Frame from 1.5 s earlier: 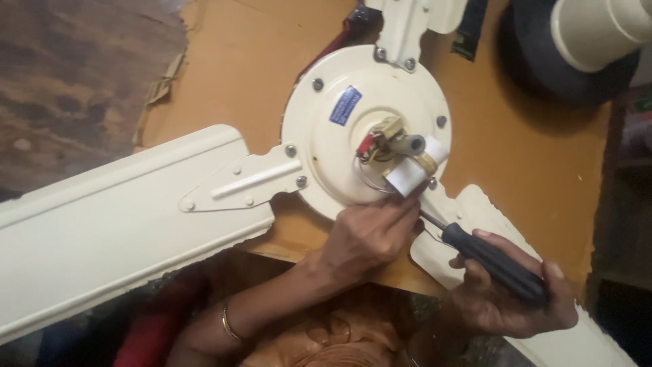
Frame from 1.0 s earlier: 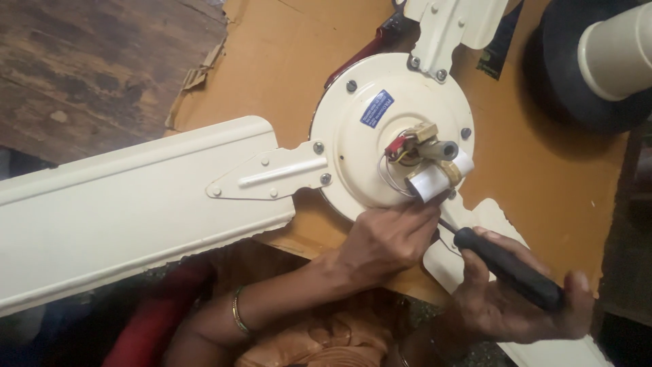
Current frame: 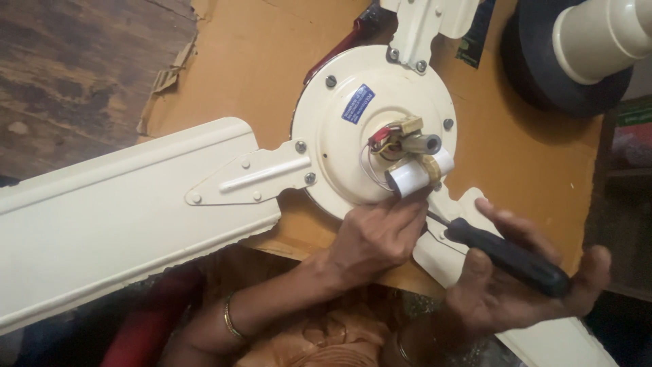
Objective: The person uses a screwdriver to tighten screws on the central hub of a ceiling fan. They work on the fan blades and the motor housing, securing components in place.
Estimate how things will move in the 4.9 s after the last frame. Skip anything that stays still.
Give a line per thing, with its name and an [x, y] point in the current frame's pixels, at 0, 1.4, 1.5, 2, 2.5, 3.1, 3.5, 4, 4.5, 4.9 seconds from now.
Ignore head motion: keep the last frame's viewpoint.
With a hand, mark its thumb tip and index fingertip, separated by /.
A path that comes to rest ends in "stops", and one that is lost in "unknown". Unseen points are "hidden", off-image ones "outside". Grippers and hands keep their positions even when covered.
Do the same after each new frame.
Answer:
black-handled screwdriver: [495, 252] [492, 257] [495, 250] [496, 263] [496, 261] [491, 264] [503, 263] [507, 270] [495, 265] [483, 269]
right hand: [471, 240]/[580, 265] [464, 244]/[568, 253] [470, 238]/[566, 246] [474, 251]/[564, 266] [471, 245]/[561, 265] [466, 250]/[567, 273] [484, 273]/[556, 249] [490, 256]/[496, 237] [464, 252]/[576, 287] [454, 240]/[568, 262]

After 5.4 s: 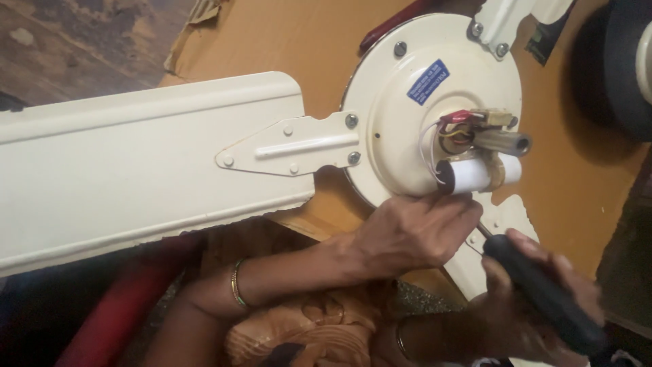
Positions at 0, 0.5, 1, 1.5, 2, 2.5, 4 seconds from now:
black-handled screwdriver: [537, 288] [547, 289] [559, 286] [557, 283] [557, 284] [552, 288] [547, 286]
right hand: [498, 250]/[567, 260] [501, 243]/[558, 252] [507, 238]/[560, 247] [504, 241]/[562, 249] [502, 241]/[560, 248] [492, 241]/[548, 242] [489, 246]/[540, 248]

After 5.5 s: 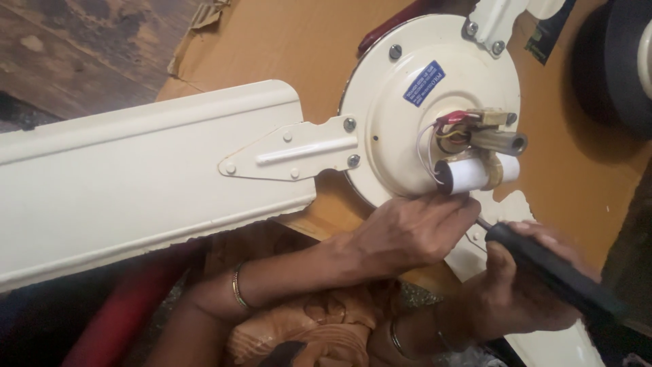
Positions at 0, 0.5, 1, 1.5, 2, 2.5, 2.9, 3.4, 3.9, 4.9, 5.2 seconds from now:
black-handled screwdriver: [547, 268] [543, 268] [536, 271] [530, 275] [535, 271] [533, 271] [535, 269] [517, 271] [508, 269] [528, 268] [508, 260]
right hand: [497, 234]/[556, 238] [497, 235]/[540, 237] [485, 233]/[543, 232] [477, 243]/[536, 236] [488, 239]/[543, 234] [486, 246]/[540, 235] [484, 242]/[538, 231] [476, 242]/[525, 237] [468, 236]/[517, 229] [479, 238]/[521, 232] [467, 242]/[522, 224]

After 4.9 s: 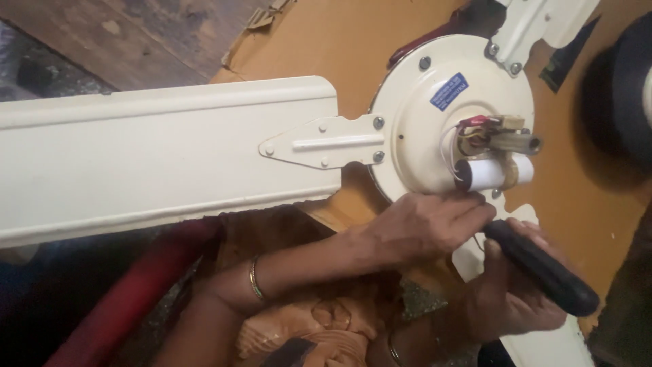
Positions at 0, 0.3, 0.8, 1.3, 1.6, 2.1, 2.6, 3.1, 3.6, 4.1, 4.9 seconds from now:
black-handled screwdriver: [538, 265] [519, 258] [510, 254] [508, 259] [510, 265] [509, 268] [497, 271] [510, 289] [494, 289] [477, 281] [471, 278]
left hand: [475, 222]/[483, 210] [463, 219]/[475, 204] [453, 225]/[470, 201] [452, 222]/[463, 203] [460, 221]/[478, 203] [458, 223]/[476, 207] [451, 224]/[475, 205] [453, 225]/[475, 215] [456, 227]/[479, 208] [456, 227]/[479, 204] [457, 234]/[478, 207]
right hand: [492, 236]/[532, 231] [480, 240]/[533, 224] [468, 237]/[523, 221] [472, 245]/[516, 233] [473, 236]/[528, 246] [482, 233]/[527, 236] [453, 232]/[507, 236] [492, 253]/[522, 236] [471, 253]/[504, 251] [456, 253]/[487, 249] [449, 241]/[487, 247]

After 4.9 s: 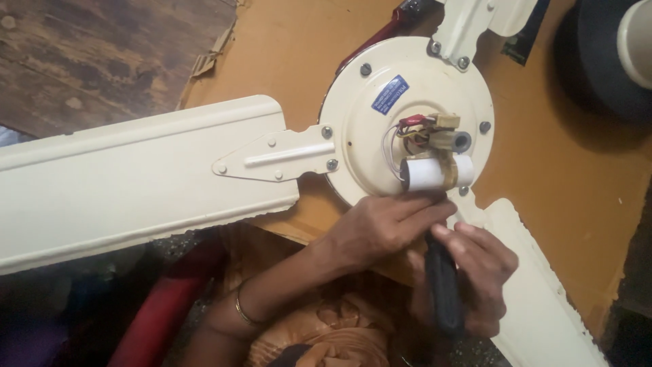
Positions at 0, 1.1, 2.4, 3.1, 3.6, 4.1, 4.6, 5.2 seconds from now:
black-handled screwdriver: [443, 277] [460, 280] [465, 295] [478, 303] [501, 297] [527, 281] [514, 287] [520, 288]
left hand: [435, 233]/[449, 202] [442, 229]/[455, 203] [441, 226]/[456, 196] [433, 228]/[453, 216] [436, 224]/[452, 209] [444, 228]/[458, 210] [441, 233]/[458, 210] [439, 233]/[463, 210]
right hand: [419, 242]/[454, 243] [429, 240]/[466, 245] [440, 267]/[477, 285] [450, 274]/[493, 275] [472, 262]/[613, 338] [492, 262]/[619, 320] [472, 268]/[585, 303] [473, 266]/[616, 317]

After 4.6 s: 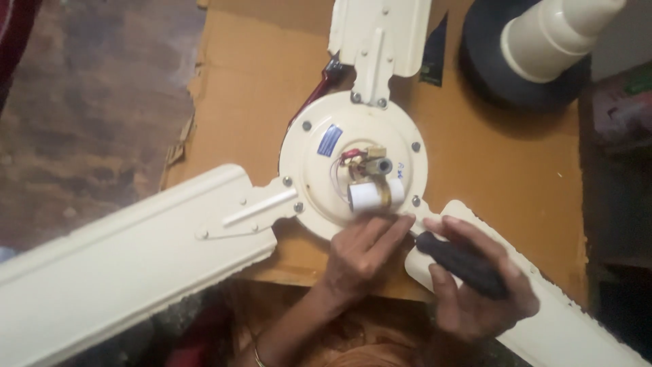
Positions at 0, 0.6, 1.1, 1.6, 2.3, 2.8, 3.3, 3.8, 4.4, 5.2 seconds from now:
black-handled screwdriver: [458, 263] [463, 263] [449, 263] [450, 270] [545, 281] [438, 98] [397, 84] [397, 83] [395, 75] [411, 73]
left hand: [405, 239]/[409, 215] [403, 239]/[412, 213] [404, 235]/[408, 211] [405, 238]/[409, 212] [402, 245]/[408, 227] [399, 246]/[410, 229] [396, 244]/[406, 225] stops
right hand: [429, 259]/[502, 257] [430, 258]/[524, 262] [426, 257]/[495, 264] [428, 263]/[487, 259] [541, 294]/[550, 264] [428, 115]/[460, 67] [391, 97]/[406, 55] [393, 94]/[407, 53] [388, 90]/[395, 40] [403, 85]/[426, 38]

